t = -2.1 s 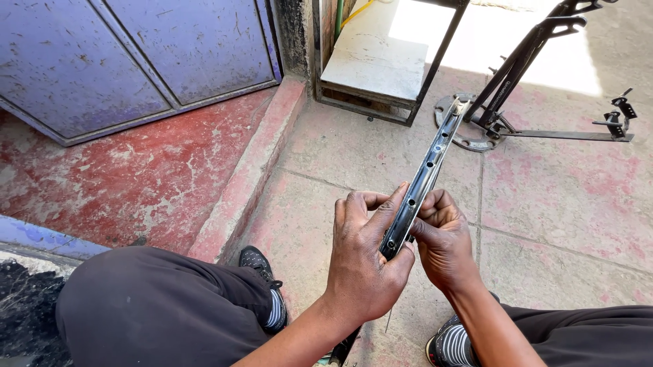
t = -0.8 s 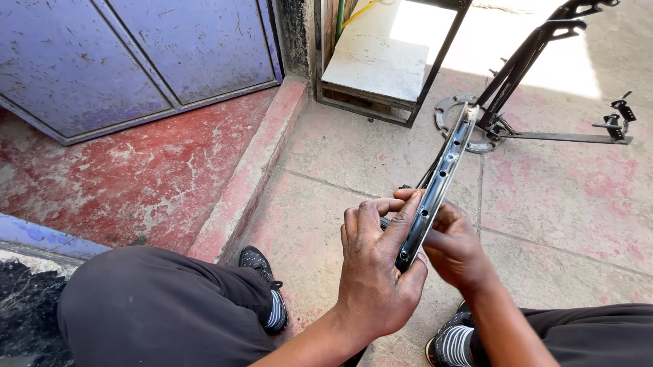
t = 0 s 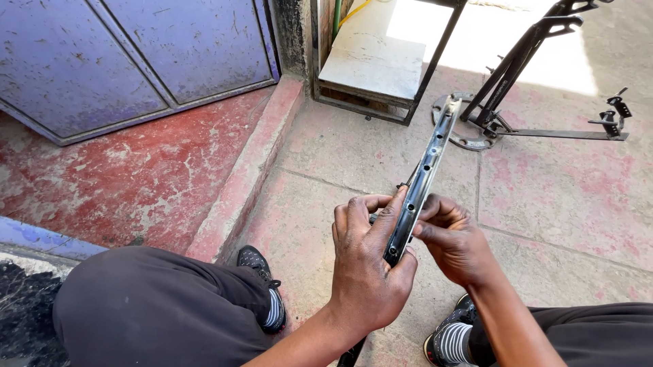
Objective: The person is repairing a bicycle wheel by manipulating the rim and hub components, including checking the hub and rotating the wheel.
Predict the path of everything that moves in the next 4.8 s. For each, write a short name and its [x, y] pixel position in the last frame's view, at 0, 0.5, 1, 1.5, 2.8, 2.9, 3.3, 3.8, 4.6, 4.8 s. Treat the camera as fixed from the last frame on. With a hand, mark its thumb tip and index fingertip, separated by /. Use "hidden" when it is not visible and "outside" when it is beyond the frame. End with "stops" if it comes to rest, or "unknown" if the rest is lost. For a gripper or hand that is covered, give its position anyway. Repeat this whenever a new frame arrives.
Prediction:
black spoked bicycle wheel: [405, 222] [418, 224] [428, 225] [426, 225] [429, 228] [429, 228] [427, 227] [430, 222] [415, 222] [412, 223]
small round silver spoke wrench: hidden [409, 211] [462, 194] [455, 196] [446, 195] [446, 194] [443, 195] hidden hidden hidden
left hand: [404, 252]/[407, 189] [416, 259]/[402, 196] [485, 352]/[504, 344] [486, 353]/[492, 361] [385, 215]/[386, 209] [388, 214]/[390, 205] [427, 230]/[412, 199] [450, 241]/[435, 182] [429, 243]/[419, 181] [424, 247]/[417, 186]
right hand: [413, 229]/[425, 221] [401, 220]/[417, 194] [454, 201]/[452, 191] [448, 202]/[448, 193] [436, 203]/[440, 191] [436, 203]/[440, 191] [435, 205]/[439, 193] [437, 207]/[434, 202] [429, 226]/[405, 208] [408, 222]/[409, 201]

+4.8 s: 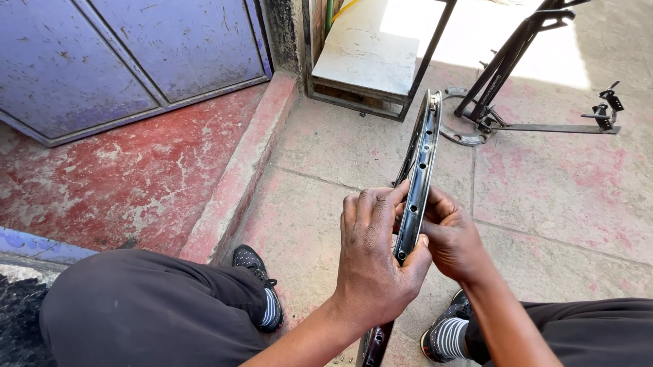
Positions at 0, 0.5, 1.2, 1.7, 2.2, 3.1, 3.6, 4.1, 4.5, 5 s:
black spoked bicycle wheel: [406, 220] [397, 220] [409, 223] [402, 219] [398, 221] [392, 219] [401, 220] stops
small round silver spoke wrench: hidden hidden hidden hidden [428, 194] [411, 206] hidden hidden hidden hidden
left hand: [418, 244]/[410, 183] [409, 238]/[401, 189] [419, 250]/[416, 190] [414, 237]/[405, 180] [404, 240]/[405, 184] [395, 238]/[400, 203] [406, 244]/[406, 190] [409, 246]/[408, 194] [408, 245]/[405, 190] [413, 244]/[408, 191]
right hand: [402, 219]/[403, 198] [392, 235]/[405, 238] [401, 219]/[437, 227] [407, 221]/[411, 222] [431, 194]/[436, 184] [418, 204]/[404, 201] [422, 205]/[398, 201] [412, 231]/[428, 221] [407, 227]/[431, 216] [430, 208]/[414, 221]

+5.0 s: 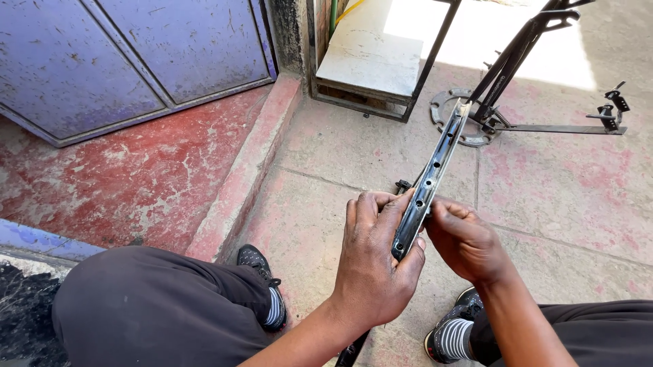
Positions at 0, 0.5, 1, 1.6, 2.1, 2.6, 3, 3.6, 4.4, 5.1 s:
black spoked bicycle wheel: [410, 220] [412, 222] [405, 220] [424, 216] [441, 244] [426, 240] [413, 195] [382, 161] [431, 196] [431, 202]
small round silver spoke wrench: hidden hidden [430, 201] hidden hidden hidden hidden [578, 222] hidden hidden
left hand: [418, 241]/[413, 189] [419, 245]/[416, 190] [419, 243]/[416, 201] [432, 285]/[435, 231] [420, 265]/[388, 264] [403, 261]/[389, 253] [377, 220]/[363, 208] [382, 206]/[365, 194] [437, 272]/[420, 231] [374, 212]/[364, 225]
right hand: [435, 206]/[418, 219] [409, 221]/[407, 204] [418, 211]/[424, 211] [432, 221]/[426, 220] [418, 262]/[416, 264] [405, 254]/[406, 260] [511, 212]/[503, 200] [564, 188]/[552, 200] [428, 203]/[423, 213] [431, 205]/[424, 219]

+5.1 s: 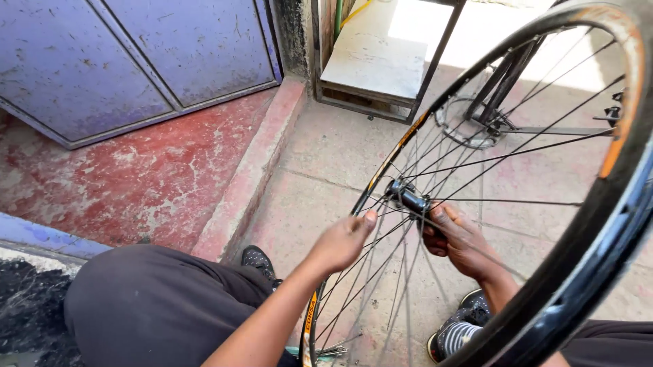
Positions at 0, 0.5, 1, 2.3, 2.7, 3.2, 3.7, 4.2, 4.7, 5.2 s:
black spoked bicycle wheel: [434, 204] [414, 192] [422, 197] [434, 192] stops
left hand: [376, 213]/[367, 227] [369, 192]/[404, 234] [356, 198]/[357, 198] [366, 200]/[369, 196] stops
right hand: [433, 206]/[427, 220] [428, 194]/[426, 202] [427, 198]/[419, 199] [437, 193]/[429, 193] [439, 192]/[431, 191] stops

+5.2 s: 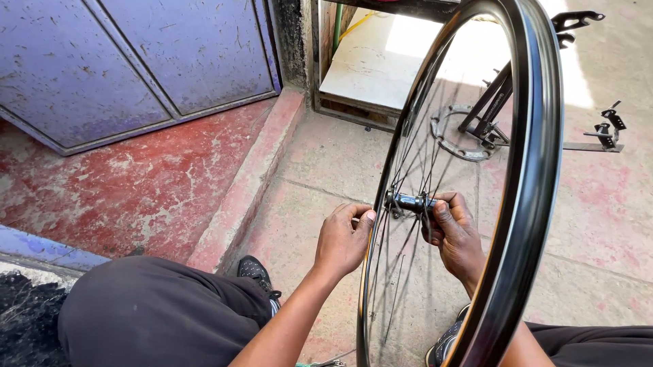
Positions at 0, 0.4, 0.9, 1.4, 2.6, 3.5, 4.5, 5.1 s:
black spoked bicycle wheel: [434, 204] [434, 203] [429, 191] [426, 199] [424, 203] [423, 203] [423, 203] [418, 205]
left hand: [370, 213]/[372, 211] [365, 211]/[366, 221] [381, 216]/[415, 265] [318, 172]/[343, 180] [361, 205]/[371, 218] [364, 206]/[373, 220] [365, 207]/[373, 222] [388, 216]/[388, 204]
right hand: [440, 202]/[434, 201] [442, 200]/[435, 201] [440, 188]/[442, 195] [435, 196]/[435, 206] [433, 198]/[430, 206] [433, 198]/[428, 205] [435, 197]/[429, 204] [428, 198]/[426, 206]

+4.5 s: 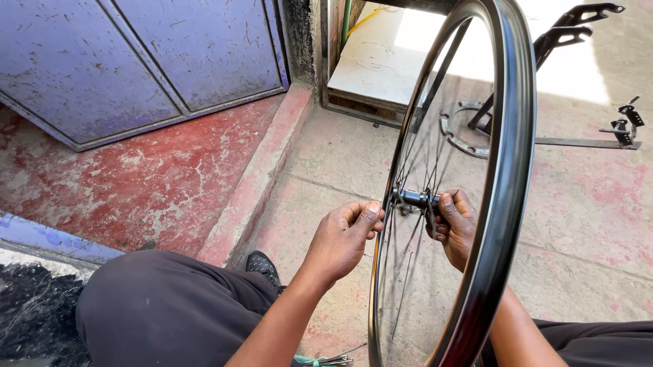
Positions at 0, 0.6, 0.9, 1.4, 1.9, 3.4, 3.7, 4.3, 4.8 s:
black spoked bicycle wheel: [434, 200] [428, 202] [425, 202] [399, 210] [376, 228] [402, 234] [402, 234] [431, 239] [424, 242]
left hand: [376, 203]/[384, 218] [400, 213]/[400, 201] [408, 217]/[409, 184] [392, 205]/[397, 181] [398, 231]/[390, 182] [414, 210]/[408, 160] [420, 215]/[414, 163] [411, 260]/[437, 197] [416, 247]/[437, 214]
right hand: [446, 194]/[440, 201] [439, 195]/[436, 203] [436, 196]/[438, 208] [420, 212]/[417, 217] [403, 223]/[398, 232] [386, 275]/[402, 306] [399, 267]/[401, 278] [425, 224]/[432, 209] [424, 231]/[424, 217]

